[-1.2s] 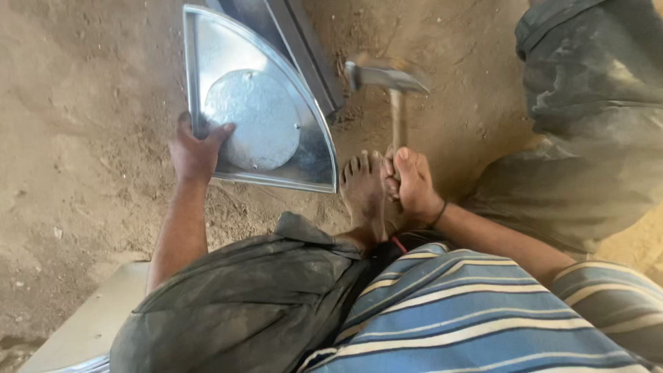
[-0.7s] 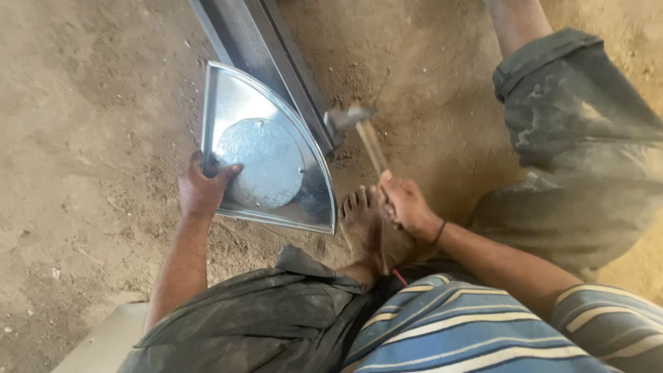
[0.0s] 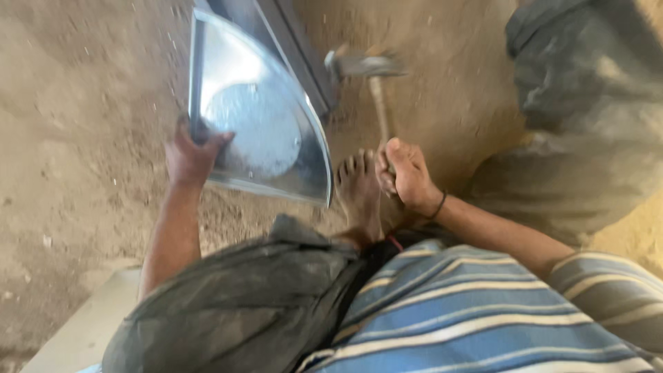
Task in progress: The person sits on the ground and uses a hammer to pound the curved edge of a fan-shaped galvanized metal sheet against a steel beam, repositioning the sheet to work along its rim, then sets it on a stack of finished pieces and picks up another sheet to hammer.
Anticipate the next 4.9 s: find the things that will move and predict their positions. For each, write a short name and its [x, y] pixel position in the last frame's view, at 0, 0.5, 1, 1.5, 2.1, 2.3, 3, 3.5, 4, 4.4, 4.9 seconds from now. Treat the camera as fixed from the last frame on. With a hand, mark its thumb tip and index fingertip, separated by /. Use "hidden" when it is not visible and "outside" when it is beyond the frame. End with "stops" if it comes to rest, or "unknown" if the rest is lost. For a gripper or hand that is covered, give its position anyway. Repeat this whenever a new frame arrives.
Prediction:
fan-shaped galvanized metal sheet: [253, 119] [257, 128] [255, 128] [254, 127] [256, 127] [257, 127] [257, 129] [258, 132] [260, 134] stops
hammer with wooden handle: [378, 98] [356, 115] [341, 140] [345, 118] [352, 129] [381, 109] [384, 115] [356, 107] [357, 128] [350, 113] [360, 127]
left hand: [236, 130]/[205, 122] [242, 134]/[206, 118] [236, 133]/[209, 122] [238, 135]/[207, 124] [241, 137]/[210, 126] [238, 135]/[211, 124] [241, 139]/[201, 117] [242, 139]/[212, 120] [244, 141]/[209, 117] stops
right hand: [384, 141]/[380, 169] [376, 149]/[377, 178] [369, 171]/[379, 172] [372, 164]/[385, 168] [376, 169]/[390, 174] [393, 151]/[395, 163] [383, 144]/[380, 168] [376, 145]/[378, 160] [380, 143]/[378, 169] [375, 145]/[374, 161] [378, 145]/[376, 169]

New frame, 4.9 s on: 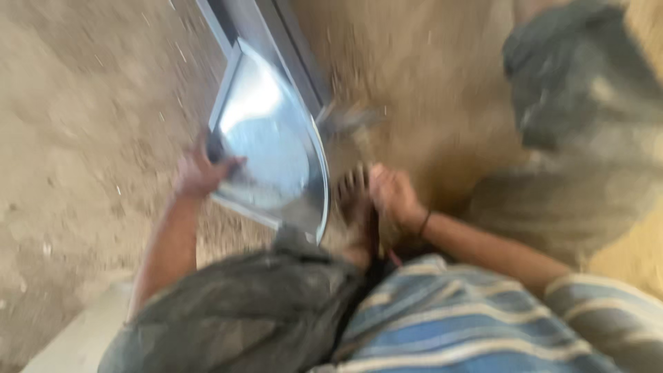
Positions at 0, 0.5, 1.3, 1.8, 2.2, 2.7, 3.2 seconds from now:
fan-shaped galvanized metal sheet: [265, 147] [264, 149] [267, 154] [268, 161] [270, 163] [273, 158] [270, 167]
hammer with wooden handle: [363, 140] [371, 111] [352, 134] [383, 132] [367, 144] [392, 115] [359, 146]
left hand: [251, 152]/[216, 123] [251, 155]/[221, 128] [253, 162]/[214, 124] [256, 166]/[212, 118] [258, 167]/[222, 133] [261, 164]/[215, 114] [260, 174]/[225, 143]

